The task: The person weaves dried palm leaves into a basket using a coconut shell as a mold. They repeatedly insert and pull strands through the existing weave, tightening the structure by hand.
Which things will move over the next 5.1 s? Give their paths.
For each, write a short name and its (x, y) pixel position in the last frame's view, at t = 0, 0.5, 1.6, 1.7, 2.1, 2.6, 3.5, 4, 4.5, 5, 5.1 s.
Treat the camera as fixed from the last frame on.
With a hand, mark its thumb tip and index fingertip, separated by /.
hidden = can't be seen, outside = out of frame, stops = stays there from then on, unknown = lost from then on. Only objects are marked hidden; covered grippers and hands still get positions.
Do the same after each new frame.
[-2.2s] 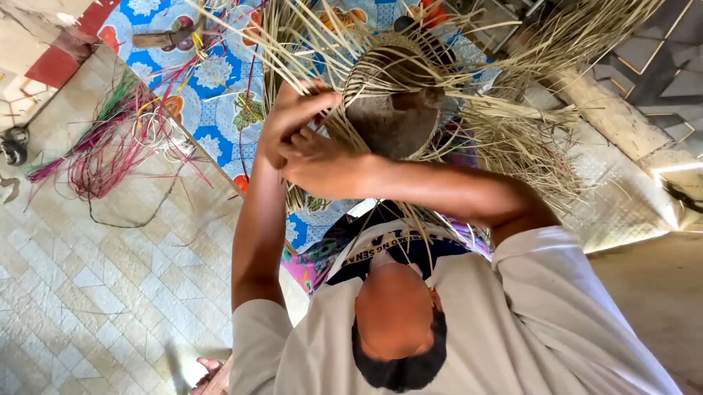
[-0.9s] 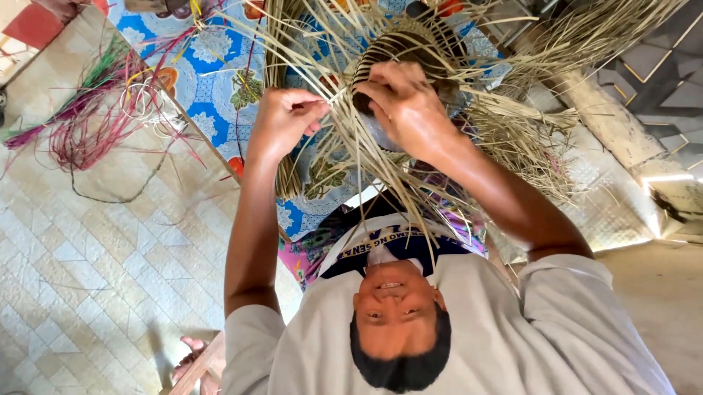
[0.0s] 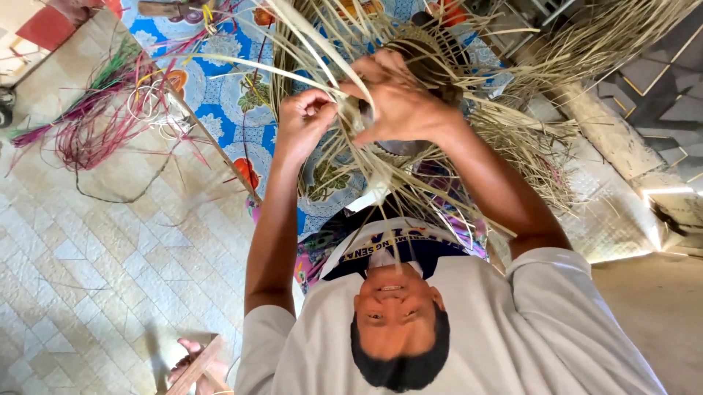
left hand: (334, 108)/(338, 108) (335, 107)/(338, 108) (339, 105)/(340, 112) (335, 108)/(339, 113) (336, 109)/(337, 103) (337, 105)/(331, 100) (338, 107)/(343, 105) (337, 102)/(336, 101) (342, 102)/(343, 105) (345, 97)/(351, 95) (345, 95)/(349, 87)
right hand: (352, 149)/(346, 98) (351, 118)/(340, 90) (332, 102)/(342, 97) (331, 103)/(348, 102) (330, 102)/(348, 100) (326, 101)/(345, 99) (333, 97)/(339, 101) (333, 108)/(354, 103) (327, 90)/(338, 84) (346, 104)/(352, 104) (342, 102)/(351, 92)

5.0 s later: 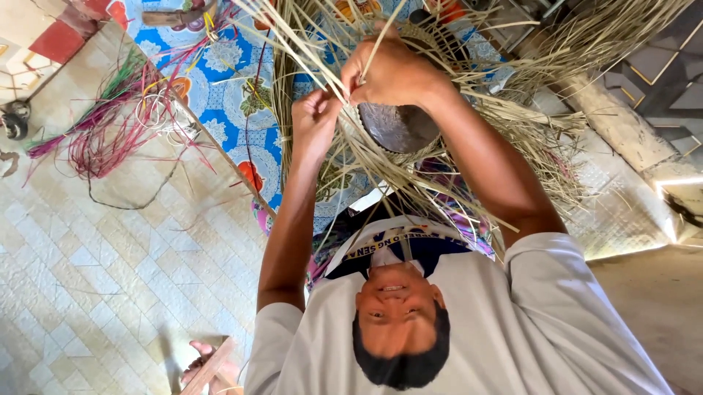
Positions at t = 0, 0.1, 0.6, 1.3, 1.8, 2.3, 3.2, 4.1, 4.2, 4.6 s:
left hand: (343, 99)/(349, 96) (343, 97)/(347, 89) (343, 97)/(348, 91) (350, 93)/(349, 93) (350, 92)/(349, 85) (347, 91)/(344, 94) (351, 87)/(350, 90) stops
right hand: (344, 105)/(349, 105) (340, 104)/(348, 94) (335, 87)/(341, 77) (343, 79)/(337, 74) (341, 84)/(350, 76) (344, 97)/(351, 100) (381, 85)/(383, 83) outside outside/(313, 14) (357, 65)/(353, 73)

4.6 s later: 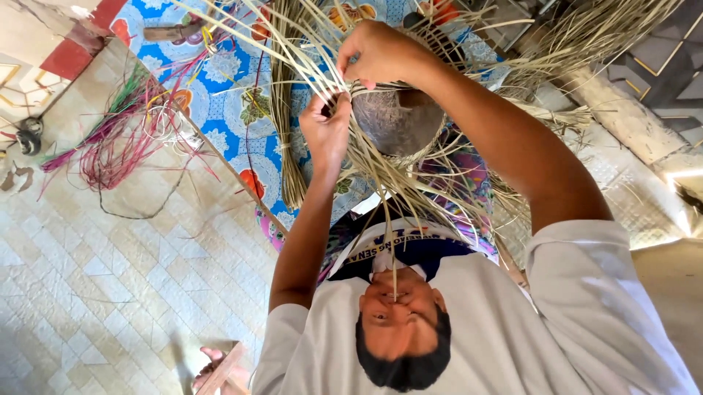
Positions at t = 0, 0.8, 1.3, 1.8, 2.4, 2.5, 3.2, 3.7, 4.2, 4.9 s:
left hand: (345, 95)/(350, 93) (349, 96)/(351, 91) (346, 82)/(340, 76) (346, 92)/(342, 96) (328, 110)/(329, 110) (323, 109)/(323, 112) (325, 109)/(328, 112) (326, 108)/(326, 113) (320, 109)/(330, 109) (331, 110)/(328, 100)
right hand: (347, 71)/(343, 79) (349, 75)/(344, 80) (319, 116)/(312, 122) (310, 170)/(296, 179) (311, 167)/(295, 174) (311, 176)/(295, 185) (353, 100)/(331, 103) (338, 117)/(340, 102) (316, 102)/(341, 99) (321, 99)/(333, 99)

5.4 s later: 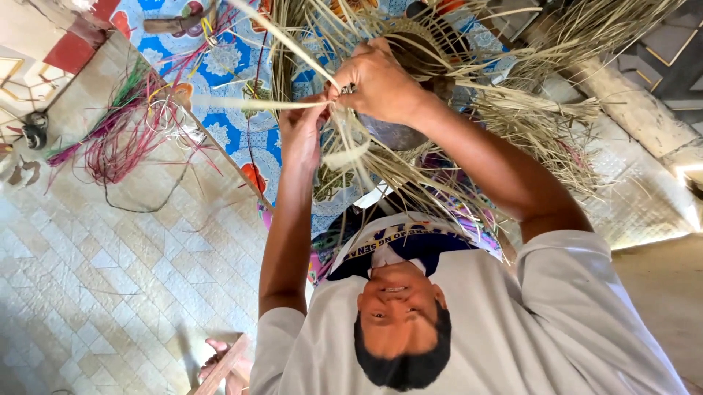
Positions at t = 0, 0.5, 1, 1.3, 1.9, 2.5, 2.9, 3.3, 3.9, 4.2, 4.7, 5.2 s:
left hand: (327, 96)/(325, 95) (333, 100)/(330, 92) (331, 100)/(332, 96) (337, 95)/(339, 98) (335, 92)/(339, 92) (337, 94)/(345, 88) (337, 85)/(341, 78) (343, 88)/(347, 83) (344, 84)/(343, 78) (336, 83)/(335, 89) (358, 79)/(350, 79) (360, 86)/(346, 77)
right hand: (335, 108)/(330, 100) (321, 83)/(320, 78) (331, 109)/(340, 102) (330, 91)/(333, 90) (335, 101)/(343, 90) (330, 67)/(333, 61) (329, 81)/(342, 79) (339, 81)/(345, 81) (329, 62)/(355, 69) (341, 95)/(347, 100) (348, 179)/(328, 204) (420, 144)/(438, 112)

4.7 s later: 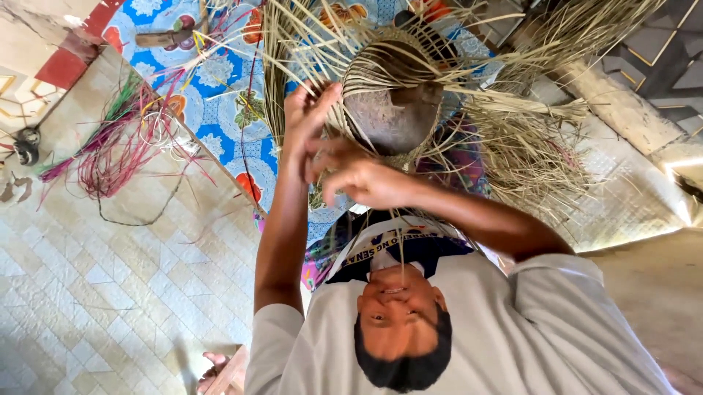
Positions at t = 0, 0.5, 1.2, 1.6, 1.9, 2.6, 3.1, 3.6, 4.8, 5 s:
left hand: (350, 86)/(343, 86) (352, 93)/(339, 84) (349, 125)/(329, 101) (355, 122)/(335, 102) (340, 125)/(324, 113) (343, 122)/(342, 149) (341, 124)/(347, 129) (343, 123)/(345, 129) (339, 114)/(331, 130) (342, 111)/(336, 117)
right hand: (343, 184)/(323, 209) (413, 147)/(430, 116) (372, 86)/(374, 60) (378, 89)/(379, 80) (402, 110)/(398, 100) (370, 112)/(373, 107) (346, 97)/(345, 100) unknown

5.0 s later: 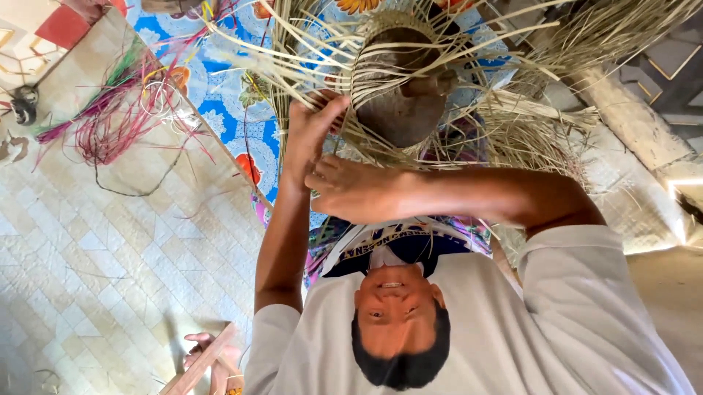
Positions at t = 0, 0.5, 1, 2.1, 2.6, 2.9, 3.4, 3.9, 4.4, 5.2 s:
left hand: (351, 97)/(344, 102) (348, 105)/(346, 103) (335, 132)/(340, 128) (335, 125)/(341, 130) (339, 127)/(343, 125) (337, 126)/(339, 125) (333, 126)/(337, 124) (338, 127)/(344, 123) (340, 124)/(346, 122) (340, 117)/(344, 131)
right hand: (332, 196)/(330, 207) (341, 188)/(333, 190) (336, 197)/(329, 199) (377, 126)/(346, 101) (365, 132)/(331, 102) (342, 133)/(333, 115) (329, 124)/(335, 121) (342, 137)/(341, 131) (324, 116)/(342, 107) (327, 109)/(336, 96)

